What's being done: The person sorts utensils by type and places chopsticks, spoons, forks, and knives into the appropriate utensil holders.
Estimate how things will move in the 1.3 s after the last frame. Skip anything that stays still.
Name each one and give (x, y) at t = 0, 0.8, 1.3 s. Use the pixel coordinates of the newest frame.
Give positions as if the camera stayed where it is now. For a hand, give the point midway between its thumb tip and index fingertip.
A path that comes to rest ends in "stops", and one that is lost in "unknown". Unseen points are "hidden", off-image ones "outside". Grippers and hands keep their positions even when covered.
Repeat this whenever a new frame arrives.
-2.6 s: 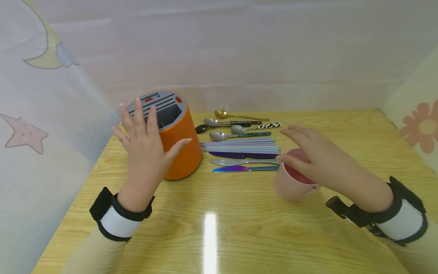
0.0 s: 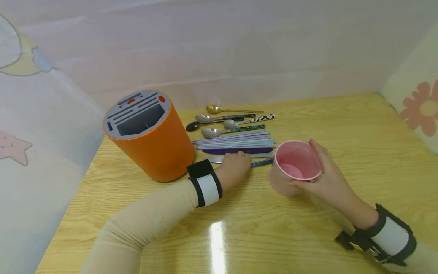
iridescent knife with dark green handle: (253, 164) (237, 155) (235, 126)
left hand: (249, 164) (227, 155) (224, 127)

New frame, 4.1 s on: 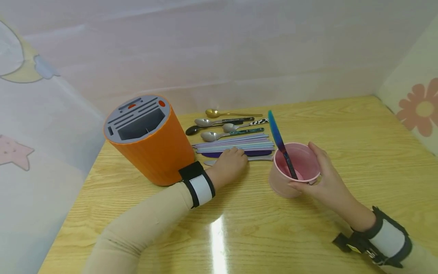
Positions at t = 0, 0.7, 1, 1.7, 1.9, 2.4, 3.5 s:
silver table knife: (248, 158) (250, 161) (248, 162) (245, 165) (240, 165) (220, 155) (261, 150)
left hand: (247, 162) (247, 161) (248, 163) (244, 169) (238, 167) (223, 156) (285, 163)

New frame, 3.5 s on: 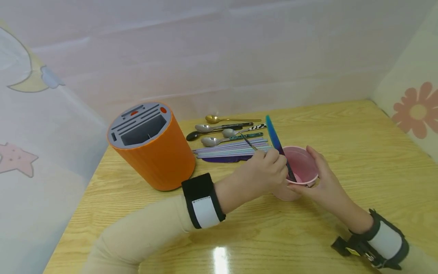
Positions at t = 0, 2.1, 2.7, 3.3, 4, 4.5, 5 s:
silver table knife: (260, 153) (303, 118) stops
small pink bucket: (297, 173) (310, 149) (312, 145) stops
left hand: (283, 165) (213, 168) (200, 164) (123, 143) (127, 143) (129, 142) (130, 141)
right hand: (305, 168) (328, 137) (329, 134) (334, 123) (251, 156) (248, 155) (245, 153)

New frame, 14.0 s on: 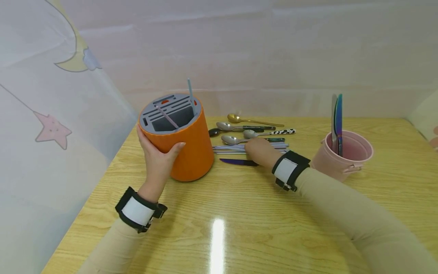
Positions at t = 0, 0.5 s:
pale blue-green chopstick: (245, 146) (248, 118)
right hand: (256, 153) (253, 126)

